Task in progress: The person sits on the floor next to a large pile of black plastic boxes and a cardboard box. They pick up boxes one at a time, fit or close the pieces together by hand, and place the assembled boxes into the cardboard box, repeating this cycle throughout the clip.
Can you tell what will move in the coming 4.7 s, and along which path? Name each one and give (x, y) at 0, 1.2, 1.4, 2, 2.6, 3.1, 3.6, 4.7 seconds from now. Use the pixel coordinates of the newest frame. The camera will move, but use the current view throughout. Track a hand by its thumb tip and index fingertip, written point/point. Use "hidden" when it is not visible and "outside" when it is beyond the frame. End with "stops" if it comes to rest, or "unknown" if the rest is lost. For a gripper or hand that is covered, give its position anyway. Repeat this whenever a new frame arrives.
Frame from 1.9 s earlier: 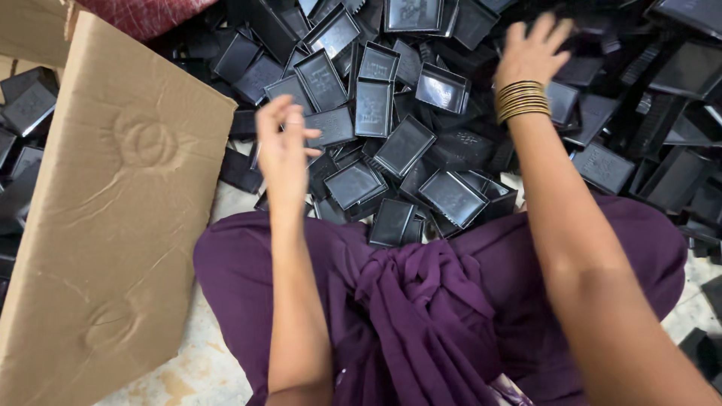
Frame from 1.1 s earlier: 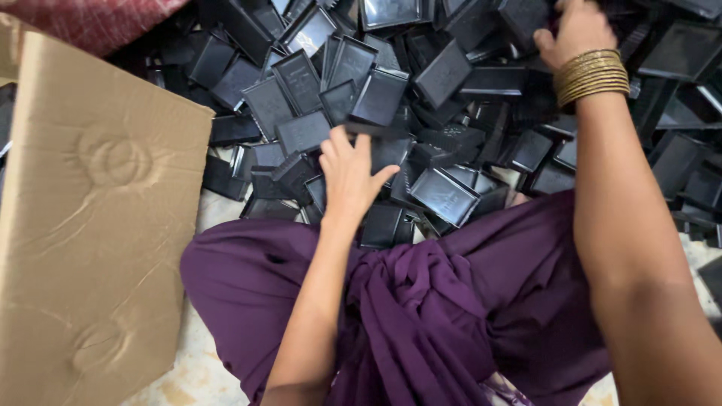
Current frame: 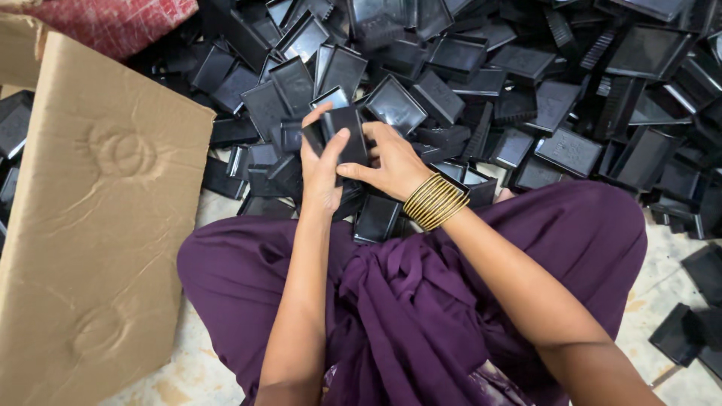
black plastic box base: (322, 135) (325, 149) (323, 162) hidden hidden hidden hidden hidden
black plastic box lid: (349, 135) (346, 156) (336, 161) hidden hidden hidden hidden hidden
black plastic box lid: hidden hidden hidden hidden hidden hidden (436, 94) (382, 108)
left hand: (345, 134)/(330, 109) (330, 131)/(312, 148) (313, 132)/(300, 146) (97, 186)/(105, 182) (204, 133)/(190, 118) (356, 139)/(341, 117) (377, 139)/(373, 115) (307, 125)/(336, 128)
right hand: (347, 173)/(362, 134) (349, 173)/(350, 145) (338, 178)/(343, 151) (432, 128)/(444, 99) (643, 41)/(712, 34) (408, 84)/(413, 44) (446, 96)/(449, 79) (387, 121)/(399, 100)

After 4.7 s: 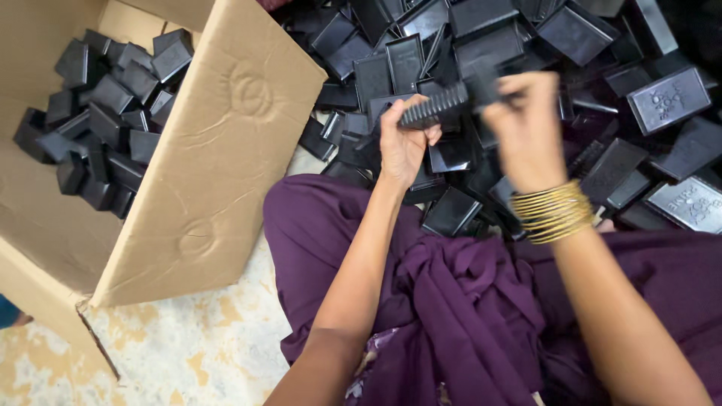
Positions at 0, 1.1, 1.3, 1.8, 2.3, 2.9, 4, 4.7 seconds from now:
black plastic box base: (433, 107) (426, 127) (430, 128) (429, 142) hidden hidden hidden hidden
black plastic box lid: (487, 92) (439, 127) (439, 129) (436, 143) hidden hidden hidden hidden
black plastic box base: hidden hidden hidden hidden (446, 157) (449, 154) (445, 116) (434, 131)
black plastic box lid: hidden hidden hidden hidden hidden (520, 113) (465, 119) (444, 132)
left hand: (397, 99)/(426, 109) (399, 111)/(419, 80) (409, 92)/(418, 86) (429, 128)/(426, 131) (181, 144)/(209, 99) (446, 161)/(446, 153) (450, 121)/(433, 91) (411, 119)/(430, 91)
right hand: (488, 109)/(510, 87) (428, 166)/(451, 108) (444, 151)/(454, 112) (440, 171)/(443, 144) (492, 111)/(514, 77) (512, 148)/(543, 104) (458, 147)/(476, 114) (433, 163)/(457, 107)

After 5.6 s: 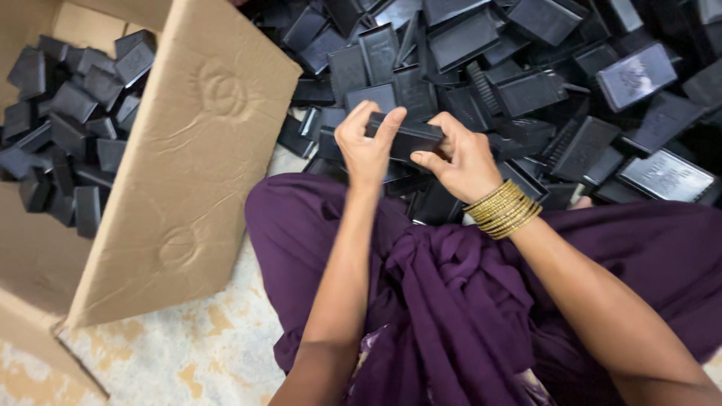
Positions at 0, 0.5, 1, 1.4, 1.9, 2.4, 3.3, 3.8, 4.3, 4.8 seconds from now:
black plastic box base: (403, 133) (53, 90) hidden hidden hidden hidden hidden hidden hidden hidden
black plastic box lid: (405, 140) (56, 94) hidden hidden hidden hidden hidden hidden hidden hidden
black plastic box base: hidden hidden (364, 108) (385, 117) (383, 119) (391, 111) (384, 125) hidden hidden hidden
black plastic box lid: hidden hidden hidden (421, 76) (407, 100) (401, 108) (386, 134) hidden hidden hidden
black plastic box base: hidden hidden hidden hidden hidden hidden hidden hidden (408, 102) (385, 107)
black plastic box lid: hidden hidden hidden hidden hidden hidden hidden (477, 59) (497, 59) (500, 66)
left hand: (403, 103)/(375, 124) (153, 111)/(175, 68) (336, 85)/(351, 66) (361, 84)/(383, 72) (353, 91)/(386, 71) (361, 95)/(383, 70) (374, 102)/(362, 118) (358, 89)/(355, 80) (397, 99)/(393, 81) (359, 94)/(389, 87)
right hand: (415, 157)/(424, 138) (499, 121)/(520, 91) (417, 98)/(419, 48) (452, 65)/(468, 61) (401, 128)/(422, 81) (398, 146)/(407, 89) (404, 152)/(408, 132) (475, 110)/(457, 55) (507, 72)/(529, 37) (502, 98)/(513, 72)

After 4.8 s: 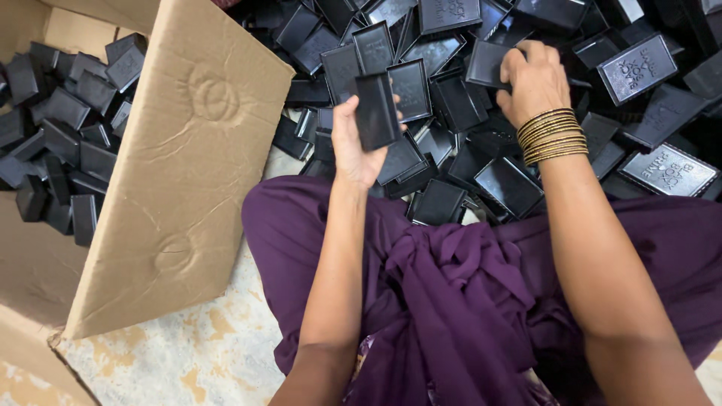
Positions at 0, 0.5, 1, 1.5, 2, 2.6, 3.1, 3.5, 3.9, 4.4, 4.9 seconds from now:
black plastic box base: (378, 111) (389, 116) (394, 115) (379, 138) (167, 81) (91, 108) (16, 133) stops
black plastic box lid: (494, 65) (402, 110) (401, 110) (380, 147) (172, 86) hidden hidden hidden hidden hidden hidden
black plastic box base: hidden hidden hidden hidden (394, 159) (394, 159) (405, 154) (395, 116) (383, 109) (380, 117) (380, 134)
black plastic box lid: hidden hidden hidden hidden hidden hidden (512, 53) (416, 100) (405, 104) (391, 114) (386, 139)
left hand: (351, 98)/(382, 90) (366, 97)/(388, 72) (363, 101)/(391, 71) (331, 108)/(350, 123) (140, 127)/(151, 89) (363, 93)/(373, 83) (407, 173)/(401, 129) (373, 109)/(387, 86) (370, 109)/(377, 77) (354, 106)/(376, 76) (348, 102)/(350, 120)
right hand: (498, 98)/(508, 71) (396, 143)/(415, 75) (395, 149)/(413, 84) (390, 167)/(396, 140) (432, 132)/(442, 99) (551, 88)/(590, 50) (513, 69)/(538, 63) (423, 113)/(423, 89) (401, 135)/(414, 88) (389, 151)/(398, 96) (393, 157)/(391, 122)

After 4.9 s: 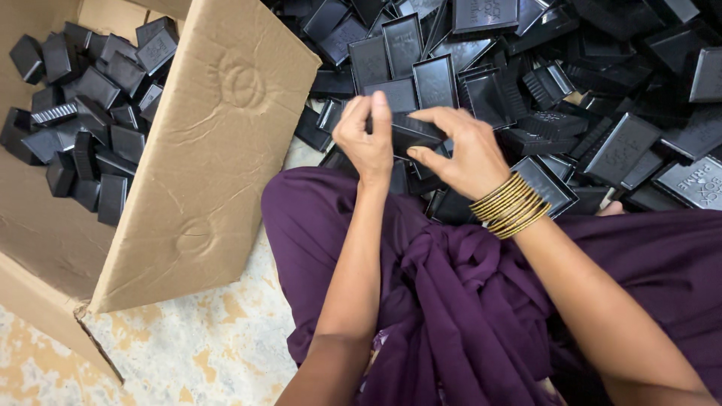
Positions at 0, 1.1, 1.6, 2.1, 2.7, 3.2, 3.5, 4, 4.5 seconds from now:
black plastic box base: hidden hidden (400, 106) (413, 107) (412, 113) (415, 111) (420, 109) (421, 96) (410, 101)
black plastic box lid: hidden hidden hidden outside (442, 91) (434, 102) (441, 95) (436, 91) (420, 98)
left hand: (375, 96)/(375, 114) (365, 81)/(370, 69) (414, 91)/(398, 60) (391, 72)/(403, 55) (416, 87)/(421, 67) (402, 81)/(420, 62) (411, 80)/(417, 55) (399, 81)/(414, 54) (387, 84)/(412, 54)
right hand: (417, 155)/(418, 118) (538, 70)/(563, 50) (511, 54)/(534, 23) outside (430, 113)/(459, 91) (417, 130)/(458, 75) (427, 127)/(466, 66) (426, 129)/(450, 82) (417, 127)/(435, 68)

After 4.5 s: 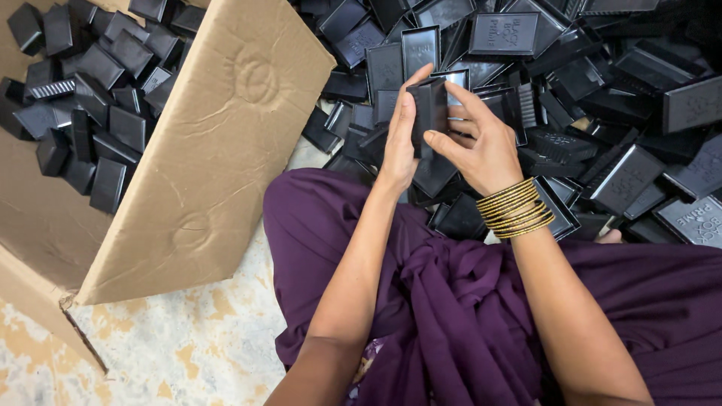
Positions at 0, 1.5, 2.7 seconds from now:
black plastic box base: (423, 115) (415, 120) (411, 127)
black plastic box lid: (433, 113) (431, 116) (413, 135)
left hand: (402, 96)/(428, 69) (397, 95)/(426, 71) (402, 94)/(386, 114)
right hand: (428, 141)/(450, 85) (426, 143)/(450, 79) (420, 157)/(430, 134)

